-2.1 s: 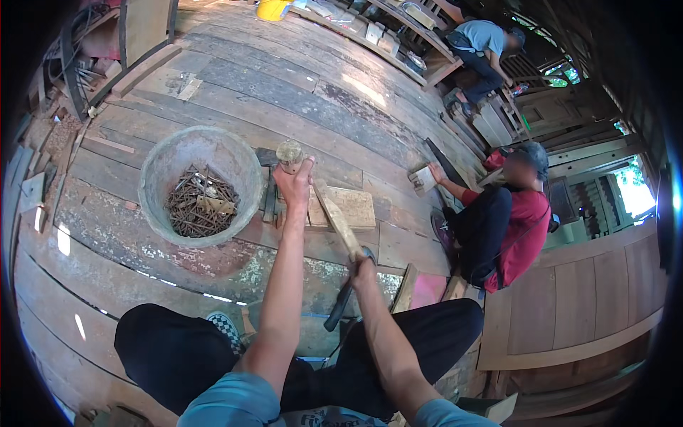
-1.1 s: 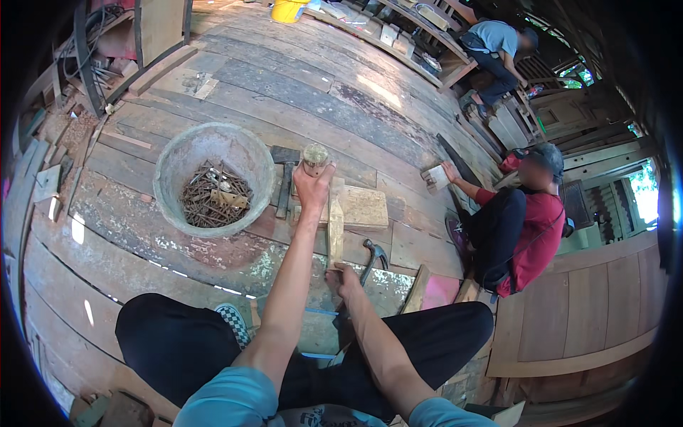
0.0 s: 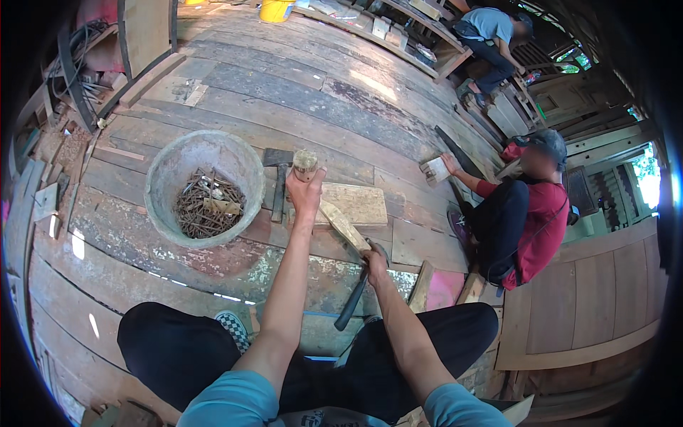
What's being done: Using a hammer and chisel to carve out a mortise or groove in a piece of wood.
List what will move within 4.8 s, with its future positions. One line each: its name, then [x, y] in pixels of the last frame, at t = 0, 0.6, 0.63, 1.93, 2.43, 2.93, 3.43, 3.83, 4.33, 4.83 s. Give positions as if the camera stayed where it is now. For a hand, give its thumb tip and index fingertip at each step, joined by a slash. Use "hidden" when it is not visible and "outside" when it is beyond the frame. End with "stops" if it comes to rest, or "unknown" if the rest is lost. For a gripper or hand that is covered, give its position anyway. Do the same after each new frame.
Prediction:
wooden-handled chisel: [305, 168] [306, 161] [311, 161] [358, 166] [353, 172] [353, 176] [359, 177] [365, 177] [369, 177] [371, 180]
claw hammer: [360, 286] [360, 286] [360, 286] [360, 286] [360, 286] [360, 284] [373, 277] [441, 226] [489, 197] [490, 191]
left hand: [320, 167]/[316, 174] [322, 162]/[318, 170] [327, 162]/[322, 170] [372, 172]/[364, 177] [368, 176]/[362, 183] [369, 180]/[362, 187] [372, 182]/[367, 185] [378, 183]/[373, 181] [384, 183]/[377, 181] [383, 187]/[381, 178]
right hand: [364, 250]/[371, 241] [330, 257]/[328, 256] [330, 257]/[328, 257] [325, 259]/[322, 257] [324, 259]/[322, 256] [363, 275]/[374, 278] [367, 265]/[368, 269] [424, 229]/[423, 232] [481, 201]/[465, 216] [478, 196]/[461, 216]

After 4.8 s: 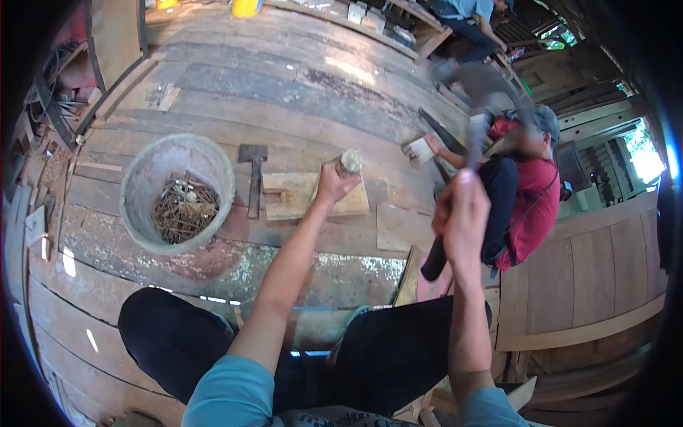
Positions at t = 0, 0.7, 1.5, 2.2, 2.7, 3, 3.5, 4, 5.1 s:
wooden-handled chisel: [347, 168] [338, 165] [339, 168] [342, 170] [351, 169] [352, 168] [351, 170] [356, 171] [313, 163]
claw hammer: [467, 171] [414, 207] [397, 207] [398, 209] [412, 209] [399, 210] [400, 206] [400, 211] [345, 225]
left hand: [360, 174]/[357, 165] [350, 172]/[345, 171] [352, 175]/[346, 173] [358, 173]/[352, 171] [362, 174]/[357, 164] [363, 175]/[357, 164] [365, 176]/[360, 166] [369, 177]/[363, 166] [322, 148]/[319, 152]
right hand: [456, 177]/[439, 200] [409, 205]/[398, 221] [397, 204]/[395, 219] [400, 206]/[394, 230] [410, 206]/[400, 228] [402, 207]/[399, 229] [406, 204]/[400, 229] [405, 209]/[404, 232] [338, 212]/[338, 228]

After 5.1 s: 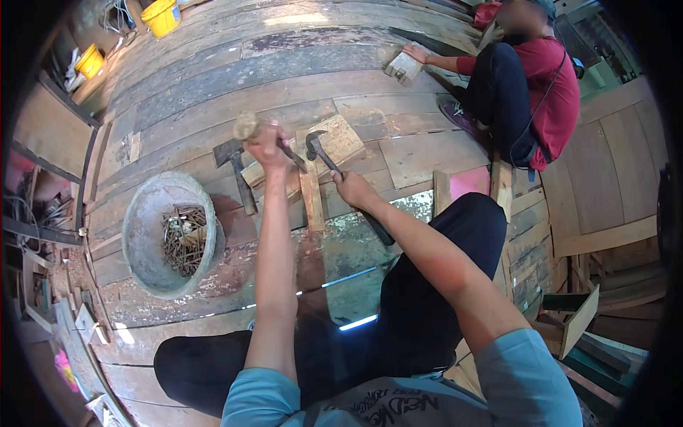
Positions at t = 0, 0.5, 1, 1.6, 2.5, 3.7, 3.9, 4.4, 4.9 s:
wooden-handled chisel: [273, 140] [280, 136] [261, 151] [241, 189] [237, 232] [242, 229] [233, 232] [238, 233] [242, 231]
claw hammer: [345, 181] [350, 181] [385, 193] [380, 208] stops
narrow shaped wood piece: [309, 188] [309, 188] [309, 188] [311, 171] [311, 160] [319, 147] [307, 150] [317, 159] [315, 158]
left hand: [274, 120]/[274, 125] [284, 118]/[283, 127] [258, 131]/[259, 138] [237, 168]/[235, 177] [227, 212]/[223, 217] [237, 210]/[228, 214] [230, 212]/[221, 217] [234, 212]/[226, 218] [240, 211]/[232, 216]
right hand: [333, 171]/[342, 184] [341, 166]/[347, 186] [371, 185]/[372, 192] [298, 210]/[316, 192] [320, 166]/[317, 143] [299, 195]/[311, 180] [311, 197]/[325, 180] [319, 200]/[331, 182] [320, 199]/[330, 185]

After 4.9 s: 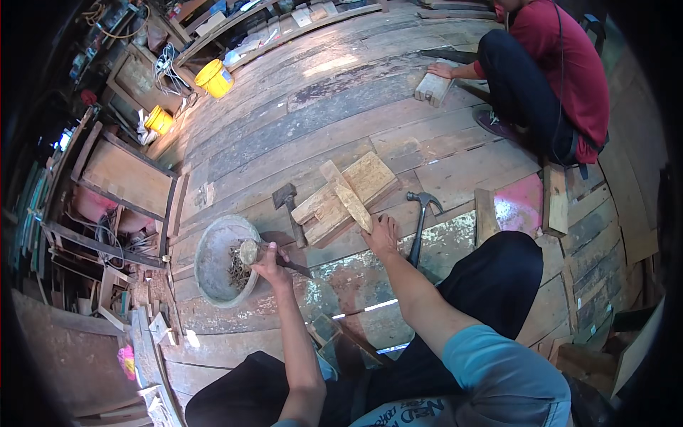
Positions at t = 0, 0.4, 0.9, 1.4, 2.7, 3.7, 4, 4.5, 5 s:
wooden-handled chisel: [275, 258] [274, 255] [299, 225] [306, 223] [310, 232] [306, 241] [303, 243] [299, 246] [296, 245]
narrow shaped wood piece: [347, 196] [346, 203] [345, 205] [357, 216] [345, 202] [333, 214] [333, 212] [335, 210] [322, 216]
left hand: [273, 243]/[269, 248] [275, 240]/[275, 246] [312, 214]/[308, 217] [319, 215]/[312, 214] [322, 223]/[314, 221] [314, 231]/[306, 230] [307, 231]/[306, 235] stops
right hand: [364, 232]/[374, 218] [366, 233]/[381, 214] [368, 237]/[379, 223] [377, 222]/[376, 217] [369, 221]/[377, 215] [357, 238]/[365, 228] [355, 236]/[360, 230] [348, 238]/[350, 231] [341, 241]/[343, 235]

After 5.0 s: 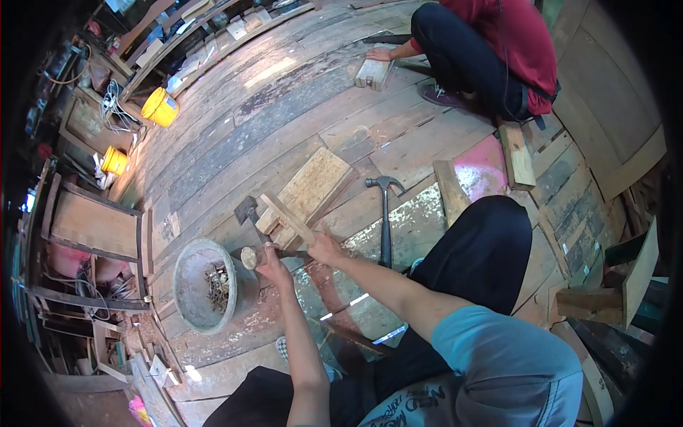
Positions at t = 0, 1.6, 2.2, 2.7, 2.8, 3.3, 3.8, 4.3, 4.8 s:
wooden-handled chisel: [269, 254] [265, 236] [252, 233] [266, 248] [269, 247] [272, 250] [269, 249] [246, 241] [261, 191]
narrow shaped wood piece: [288, 219] [295, 231] [310, 208] [309, 224] [316, 215] [314, 197] [319, 205] [310, 208] [314, 219]
left hand: [272, 240]/[281, 244] [265, 225]/[262, 226] [245, 227]/[237, 230] [258, 245]/[254, 247] [260, 247]/[257, 248] [260, 249]/[259, 248] [257, 247]/[253, 246] [245, 232]/[232, 235] [270, 178]/[263, 179]
right hand: [313, 241]/[315, 234] [313, 255]/[314, 242] [321, 236]/[323, 230] [331, 241]/[336, 240] [332, 238]/[338, 236] [328, 224]/[332, 223] [333, 239]/[342, 222] [338, 225]/[347, 205] [397, 228]/[409, 223]

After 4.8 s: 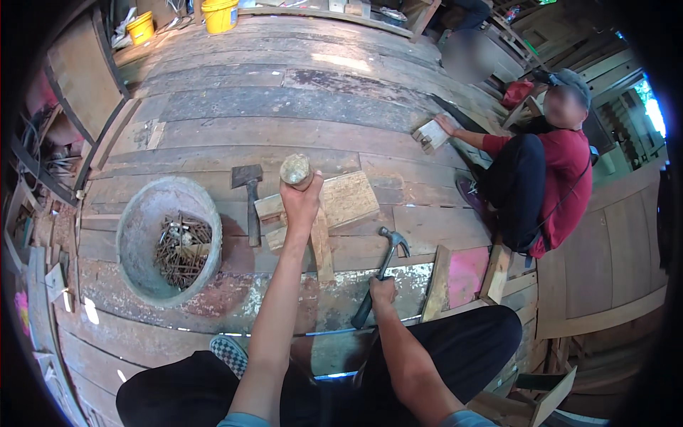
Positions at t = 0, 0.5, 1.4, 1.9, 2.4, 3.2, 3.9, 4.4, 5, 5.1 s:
wooden-handled chisel: [299, 178] [305, 164] [304, 182] [307, 188] [309, 185] [308, 186] [304, 183] [308, 182] [310, 183] [314, 184]
claw hammer: [379, 279] [406, 255] [418, 265] [438, 242] [441, 240] [402, 247] [395, 249] [395, 250] [399, 252] [403, 254]
left hand: [321, 173]/[309, 167] [321, 162]/[318, 160] [318, 171]/[311, 169] [318, 177]/[315, 178] [325, 178]/[319, 177] [325, 180]/[319, 180] [321, 176]/[315, 175] [326, 180]/[319, 177] stops
right hand: [374, 280]/[385, 280] [396, 253]/[396, 252] [399, 273]/[397, 260] [404, 253]/[406, 240] [405, 245]/[405, 248] [379, 259]/[383, 254] [375, 259]/[379, 254] [374, 263]/[379, 268] [373, 256]/[380, 267] [377, 258]/[383, 268]

